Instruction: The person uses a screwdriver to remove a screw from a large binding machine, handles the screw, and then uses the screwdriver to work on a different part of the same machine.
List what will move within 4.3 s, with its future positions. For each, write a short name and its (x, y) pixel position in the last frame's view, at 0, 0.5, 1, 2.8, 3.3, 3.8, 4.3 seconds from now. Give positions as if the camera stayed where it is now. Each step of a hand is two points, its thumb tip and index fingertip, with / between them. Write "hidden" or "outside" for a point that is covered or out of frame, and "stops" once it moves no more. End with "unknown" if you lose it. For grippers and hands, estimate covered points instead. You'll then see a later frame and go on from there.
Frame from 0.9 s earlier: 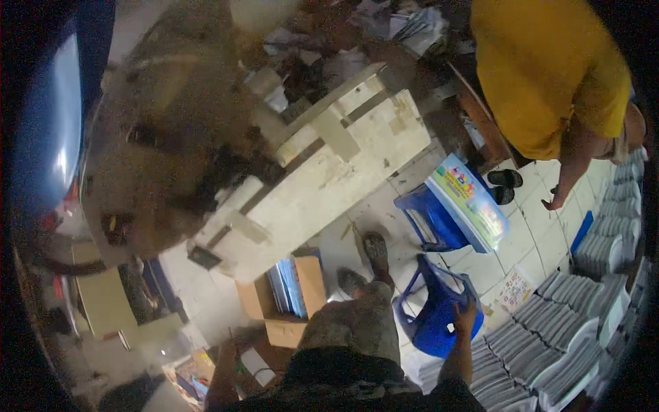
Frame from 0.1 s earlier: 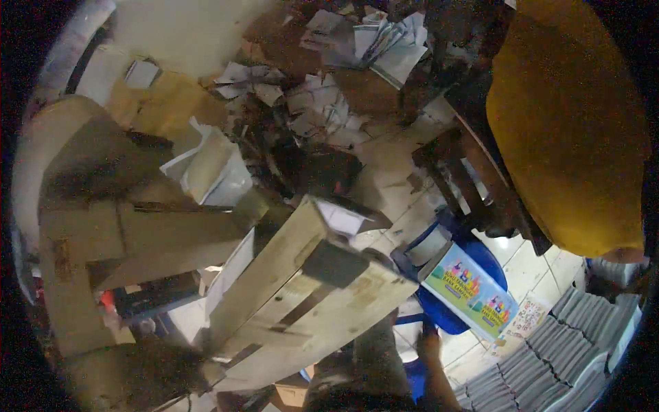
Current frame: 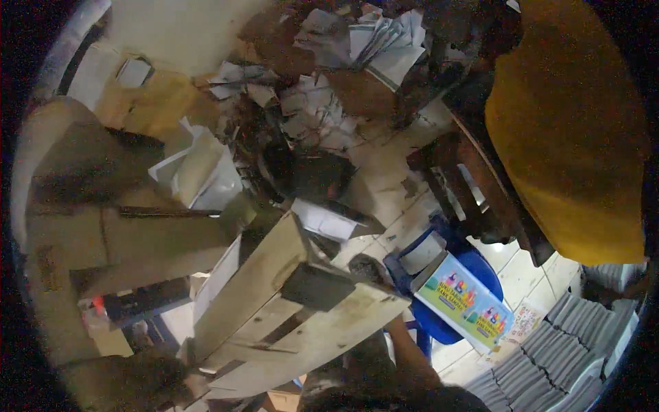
colorful printed book cover sheet: (466, 302) (466, 302) (466, 302) (466, 302) (466, 302) (466, 302) (295, 388)
left hand: (198, 363)/(201, 360) (192, 360)/(198, 361) (201, 379)/(210, 382) outside outside outside outside
right hand: (378, 305)/(384, 292) (331, 230)/(332, 227) (349, 240)/(350, 230) (258, 203)/(262, 186) (255, 199)/(263, 185) (269, 181)/(275, 173) (359, 394)/(342, 378)

